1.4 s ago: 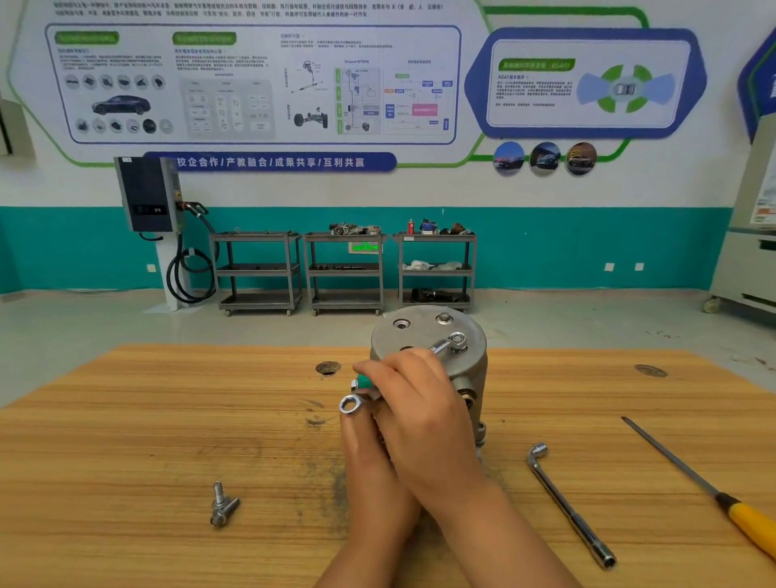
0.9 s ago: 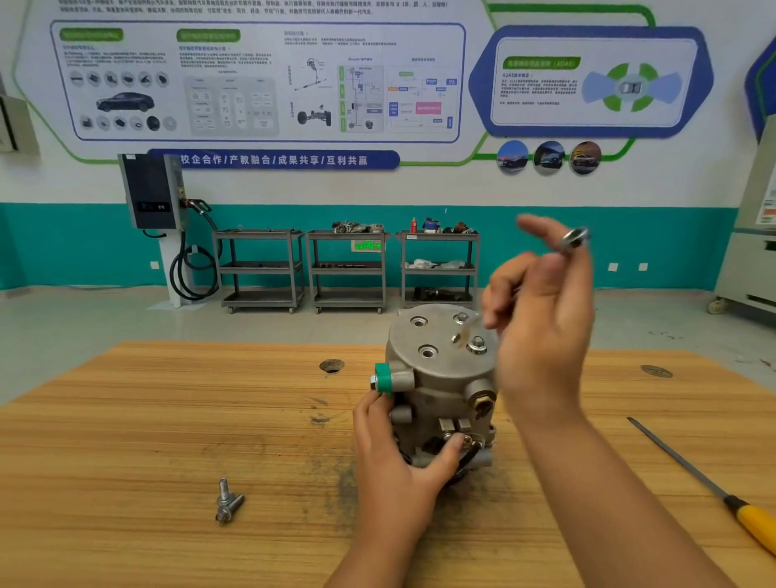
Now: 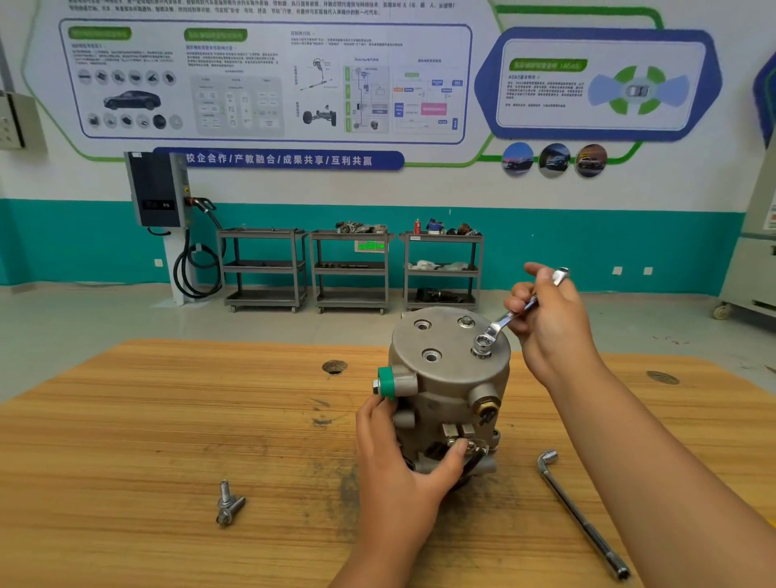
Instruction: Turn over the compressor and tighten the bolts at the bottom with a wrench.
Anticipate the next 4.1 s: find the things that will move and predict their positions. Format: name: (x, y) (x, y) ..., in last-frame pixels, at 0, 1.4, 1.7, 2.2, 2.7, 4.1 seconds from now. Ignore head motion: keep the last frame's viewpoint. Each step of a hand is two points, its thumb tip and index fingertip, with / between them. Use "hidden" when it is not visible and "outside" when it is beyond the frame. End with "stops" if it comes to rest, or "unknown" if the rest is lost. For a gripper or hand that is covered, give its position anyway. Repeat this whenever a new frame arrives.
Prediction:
silver double-ended ring wrench: (521, 309) (449, 387) (451, 387) (529, 301) (519, 310) (522, 398)
left hand: (469, 452)/(418, 394) (472, 452)/(424, 391) (462, 447)/(412, 393) (462, 447)/(414, 398) (463, 448)/(412, 395) (453, 445)/(402, 393)
right hand: (544, 268)/(525, 265) (447, 375)/(447, 357) (450, 358)/(443, 350) (530, 285)/(513, 294) (515, 297)/(512, 288) (499, 370)/(480, 354)

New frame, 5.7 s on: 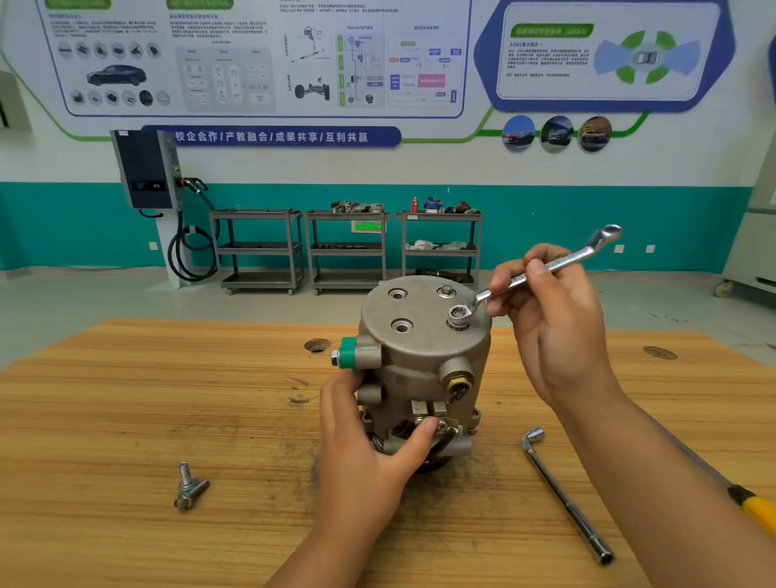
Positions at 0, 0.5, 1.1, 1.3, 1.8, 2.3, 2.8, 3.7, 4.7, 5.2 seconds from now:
silver double-ended ring wrench: (526, 278) (538, 326) (410, 366) (411, 368) (550, 274) (528, 294) (542, 347) (432, 360) (523, 287) (550, 334)
right hand: (528, 265)/(523, 263) (548, 300)/(523, 311) (399, 352)/(396, 339) (402, 350)/(394, 333) (578, 256)/(558, 254) (544, 280)/(533, 279) (533, 305)/(517, 334) (418, 350)/(418, 326) (542, 265)/(533, 265) (560, 294)/(542, 327)

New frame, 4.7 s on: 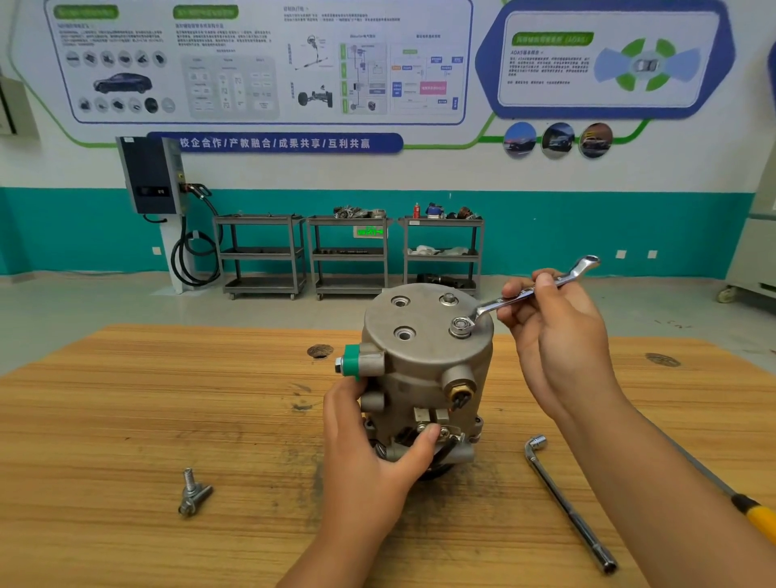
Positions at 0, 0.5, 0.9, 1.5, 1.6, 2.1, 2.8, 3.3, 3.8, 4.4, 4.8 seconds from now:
silver double-ended ring wrench: (525, 295) (552, 342) (492, 386) (406, 369) (427, 361) (538, 288) (542, 353) (412, 375) (541, 313) (534, 307) (544, 344)
left hand: (438, 437)/(386, 374) (437, 437)/(383, 372) (434, 431)/(376, 376) (430, 431)/(377, 373) (431, 432)/(376, 373) (436, 438)/(377, 373) (434, 436)/(370, 372) (433, 433)/(389, 373) (435, 435)/(380, 378) (439, 439)/(382, 376) (434, 436)/(376, 373)
right hand: (544, 273)/(534, 273) (561, 303)/(544, 336) (459, 347)/(457, 365) (414, 356)/(398, 334) (433, 340)/(415, 319) (567, 261)/(539, 277) (530, 315)/(518, 343) (395, 364)/(382, 347) (515, 291)/(499, 284) (544, 293)/(534, 287) (552, 305)/(515, 313)

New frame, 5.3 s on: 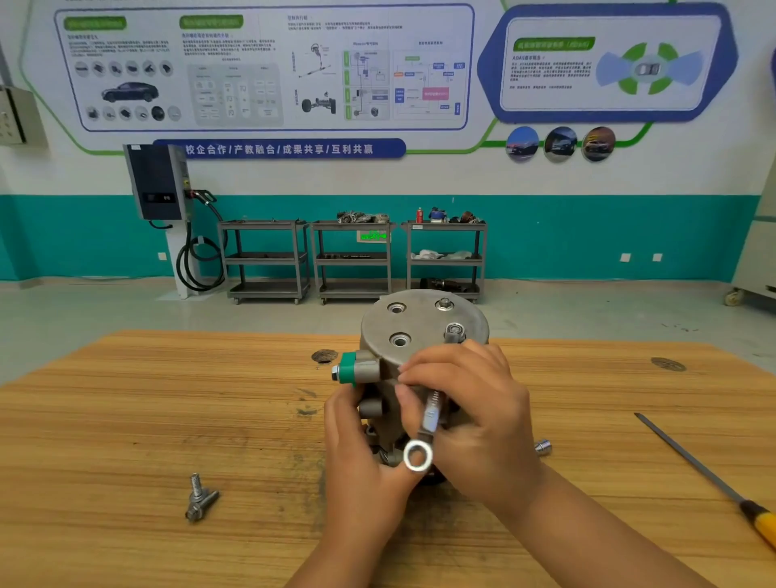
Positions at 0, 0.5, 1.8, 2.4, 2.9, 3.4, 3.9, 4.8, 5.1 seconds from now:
silver double-ended ring wrench: (436, 392) (472, 365) (512, 392) (427, 385) (537, 303) (549, 355) (468, 396) (548, 299) (539, 310)
right hand: (400, 376)/(400, 373) (436, 341)/(414, 325) (486, 347)/(463, 338) (412, 359)/(406, 339) (537, 291)/(541, 278) (543, 323)/(535, 334) (436, 355)/(439, 374) (552, 274)/(549, 267) (541, 294)/(543, 287)

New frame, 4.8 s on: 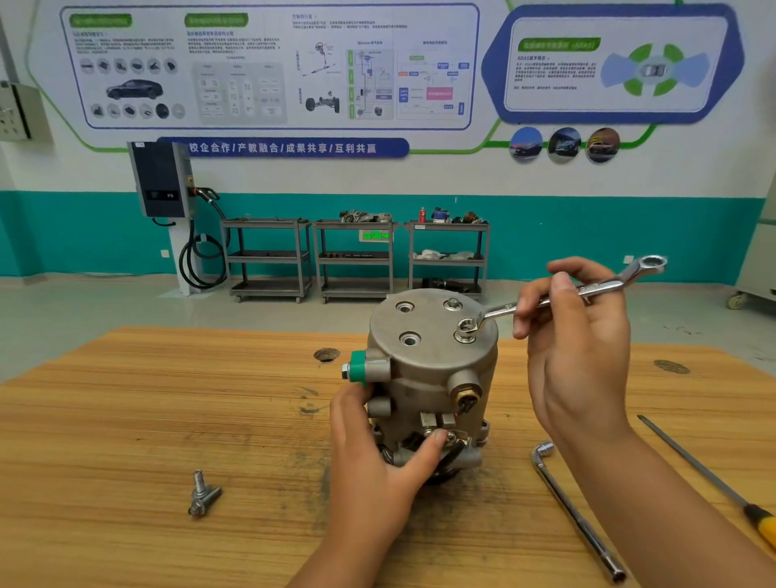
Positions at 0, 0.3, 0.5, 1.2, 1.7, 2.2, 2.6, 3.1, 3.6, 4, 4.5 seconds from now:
silver double-ended ring wrench: (553, 299) (544, 310) (541, 314) (502, 393) (430, 374) (555, 303) (542, 309) (555, 321) (560, 346) (472, 393) (458, 360)
right hand: (558, 274)/(555, 268) (546, 295)/(548, 288) (542, 300)/(543, 290) (472, 353)/(452, 368) (405, 359)/(405, 351) (558, 285)/(555, 279) (547, 298)/(544, 293) (552, 310)/(551, 305) (535, 332)/(521, 334) (446, 366)/(447, 372) (440, 348)/(427, 330)

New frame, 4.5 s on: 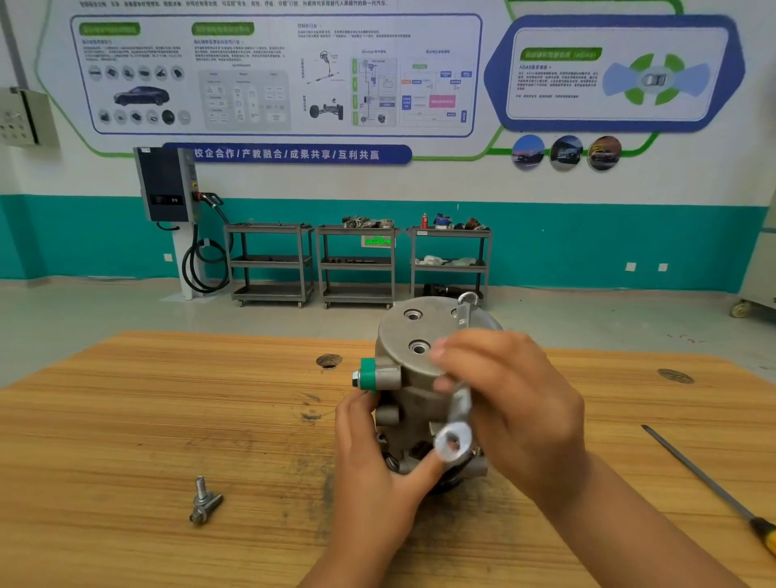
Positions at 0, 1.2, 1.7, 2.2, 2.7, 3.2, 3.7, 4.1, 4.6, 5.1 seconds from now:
silver double-ended ring wrench: (463, 370) (558, 361) (451, 399) (461, 360) (555, 310) (555, 333) (525, 402) (445, 399) (561, 319) (542, 312)
right hand: (445, 358)/(432, 339) (573, 321)/(558, 357) (428, 375)/(437, 387) (437, 353)/(425, 330) (568, 293)/(557, 292) (564, 311)/(554, 309) (497, 360)/(478, 378) (421, 371)/(420, 368) (546, 299)/(538, 292) (545, 300)/(542, 292)

